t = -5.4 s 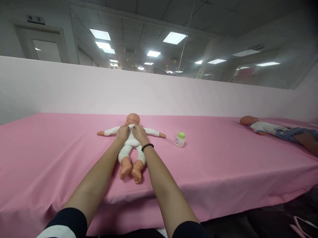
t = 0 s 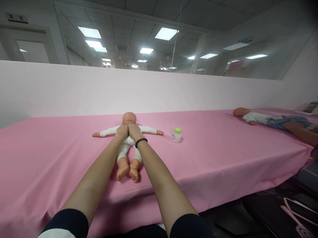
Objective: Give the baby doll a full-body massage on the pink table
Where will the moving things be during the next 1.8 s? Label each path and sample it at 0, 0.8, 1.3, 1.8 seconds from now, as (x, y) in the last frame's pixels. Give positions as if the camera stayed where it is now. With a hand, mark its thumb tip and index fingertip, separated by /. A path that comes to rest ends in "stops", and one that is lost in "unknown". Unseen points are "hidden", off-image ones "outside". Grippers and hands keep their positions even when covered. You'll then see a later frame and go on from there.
left hand: (128, 130)/(128, 130) (126, 128)/(127, 128) (124, 131)/(114, 131) (125, 131)/(116, 131)
right hand: (131, 128)/(130, 130) (131, 127)/(130, 128) (126, 122)/(134, 117) (121, 125)/(134, 115)

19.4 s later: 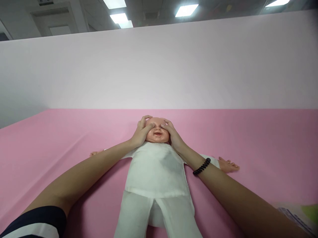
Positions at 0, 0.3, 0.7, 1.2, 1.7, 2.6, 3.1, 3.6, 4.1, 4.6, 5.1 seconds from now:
left hand: (153, 124)/(152, 118) (152, 124)/(151, 118) (153, 124)/(151, 118) (152, 124)/(151, 118) (153, 124)/(152, 118) (153, 124)/(152, 118) (155, 131)/(153, 115) (155, 141)/(155, 116) (156, 142)/(155, 116) (156, 143)/(155, 117) (156, 141)/(155, 116)
right hand: (161, 124)/(161, 120) (162, 124)/(162, 120) (160, 124)/(161, 120) (162, 124)/(162, 120) (160, 124)/(161, 120) (160, 124)/(161, 120) (159, 133)/(160, 117) (159, 140)/(161, 117) stops

